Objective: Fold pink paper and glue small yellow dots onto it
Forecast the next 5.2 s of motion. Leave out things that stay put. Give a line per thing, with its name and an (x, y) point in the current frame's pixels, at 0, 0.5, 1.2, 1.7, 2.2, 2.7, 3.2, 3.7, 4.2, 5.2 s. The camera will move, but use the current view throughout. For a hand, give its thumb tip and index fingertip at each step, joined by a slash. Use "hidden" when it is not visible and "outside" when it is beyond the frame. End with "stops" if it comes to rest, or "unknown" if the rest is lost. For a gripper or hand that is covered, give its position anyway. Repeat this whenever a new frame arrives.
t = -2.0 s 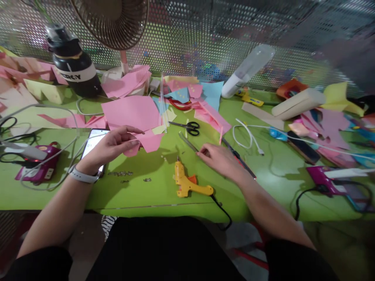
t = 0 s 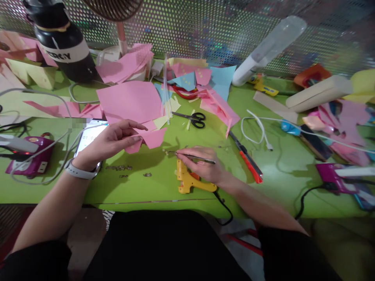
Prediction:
folded pink paper piece: (149, 138) (150, 139) (153, 145) (160, 153) (161, 155) (161, 154) (164, 151) (164, 150) (166, 151) (164, 170)
metal tweezers: (193, 157) (191, 166) (212, 161) (207, 161) (203, 163) (207, 153) (203, 144) (204, 144) (203, 145) (197, 147)
left hand: (141, 139)/(146, 130) (142, 140)/(146, 132) (147, 145)/(151, 137) (152, 153)/(157, 144) (154, 156)/(159, 147) (153, 154)/(157, 144) (155, 151)/(158, 141) (157, 152)/(159, 140) (158, 152)/(160, 141) (158, 165)/(163, 150)
right hand: (179, 157)/(175, 156) (178, 162)/(172, 162) (190, 159)/(184, 159) (181, 159)/(174, 159) (179, 161)/(174, 158) (184, 155)/(181, 150) (191, 142)/(190, 143) (190, 145)/(189, 144) (189, 145)/(187, 145) (188, 149)/(185, 147)

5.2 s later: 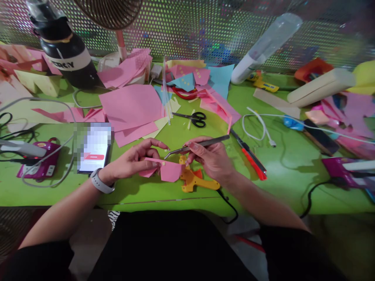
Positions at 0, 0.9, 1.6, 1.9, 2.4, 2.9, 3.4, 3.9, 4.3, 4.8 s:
metal tweezers: (198, 145) (195, 148) (202, 146) (201, 146) (201, 148) (204, 149) (206, 151) (207, 150) (209, 152) (211, 153)
right hand: (190, 148)/(187, 146) (187, 150)/(186, 150) (192, 148)/(190, 148) (191, 148)/(188, 148) (190, 149)/(188, 149) (191, 151)/(189, 151) (191, 151)/(190, 151) (192, 150)/(190, 150) (193, 151)/(191, 153) (194, 154)/(193, 153)

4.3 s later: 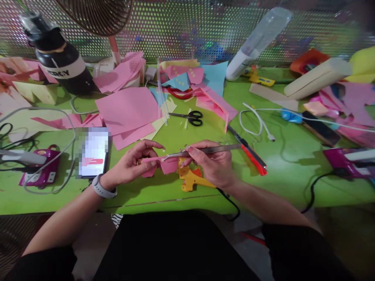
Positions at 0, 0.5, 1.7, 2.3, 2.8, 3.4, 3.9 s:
metal tweezers: (204, 151) (206, 151) (207, 153) (215, 159) (205, 150) (212, 163) (209, 167)
right hand: (188, 151)/(187, 152) (189, 154)/(188, 152) (189, 156)/(190, 153) (193, 163)/(192, 159) (190, 155)/(190, 153) (191, 165)/(190, 161) (187, 169)/(184, 166)

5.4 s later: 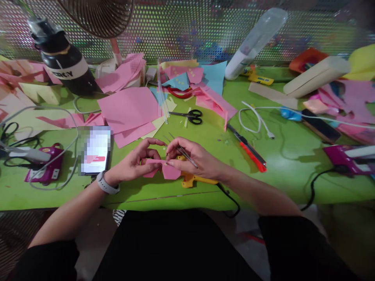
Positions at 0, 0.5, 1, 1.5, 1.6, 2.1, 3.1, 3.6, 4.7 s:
folded pink paper piece: (167, 169) (168, 168) (167, 168) (167, 169) (167, 169) (166, 169) (160, 160) (158, 164) (157, 153)
metal tweezers: (183, 152) (183, 151) (184, 151) (184, 152) (183, 152) (181, 155) (190, 136) (205, 135) (205, 135)
yellow hot glue gun: (193, 179) (193, 179) (193, 179) (193, 179) (193, 179) (193, 179) (193, 179) (193, 179) (199, 163)
left hand: (160, 166)/(163, 147) (160, 165)/(163, 146) (161, 166)/(164, 147) (161, 165)/(164, 146) (161, 165)/(164, 146) (160, 165)/(163, 145) (157, 153)/(161, 143) (153, 150)/(158, 144) (152, 157)/(152, 156)
right hand: (169, 165)/(168, 155) (169, 163)/(168, 153) (169, 164)/(168, 156) (168, 164)/(168, 156) (168, 164)/(168, 155) (165, 167)/(165, 154) (181, 145)/(176, 140) (207, 151)/(198, 138) (199, 179)/(196, 169)

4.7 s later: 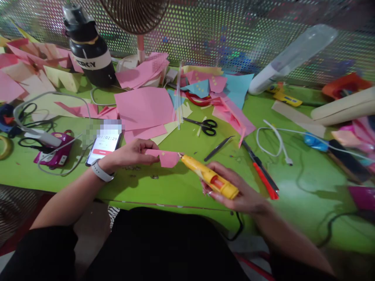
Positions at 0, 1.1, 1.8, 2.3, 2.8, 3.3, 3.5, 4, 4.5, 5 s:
folded pink paper piece: (166, 158) (165, 161) (165, 160) (165, 161) (166, 153) (167, 153) (168, 157) (164, 140) stops
yellow hot glue gun: (209, 176) (194, 184) (193, 184) (194, 184) (202, 190) (200, 185) (194, 187) (187, 187) stops
small yellow paper dot: hidden hidden hidden hidden (163, 149) (165, 150) (163, 147) (160, 138) stops
left hand: (160, 161)/(159, 159) (160, 165)/(161, 162) (160, 165)/(160, 164) (159, 165)/(160, 163) (161, 157)/(158, 155) (164, 159)/(161, 157) (165, 163)/(163, 160) (160, 147)/(157, 145) stops
right hand: (206, 193)/(205, 182) (187, 204)/(198, 189) (187, 202)/(198, 190) (188, 202)/(199, 190) (197, 204)/(204, 187) (193, 198)/(202, 185) (190, 199)/(196, 186) (202, 186)/(195, 174) (226, 149)/(222, 149) (212, 150)/(213, 149)

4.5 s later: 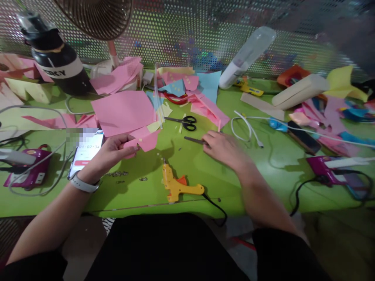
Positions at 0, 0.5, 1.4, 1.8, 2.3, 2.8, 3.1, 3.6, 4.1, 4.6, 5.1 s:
metal tweezers: (197, 140) (197, 143) (186, 142) (188, 145) (184, 147) (184, 148) stops
right hand: (207, 143)/(203, 144) (193, 146)/(194, 144) (173, 149)/(170, 146) (177, 147)/(175, 147) (172, 154)/(170, 149) (172, 156)/(169, 150) stops

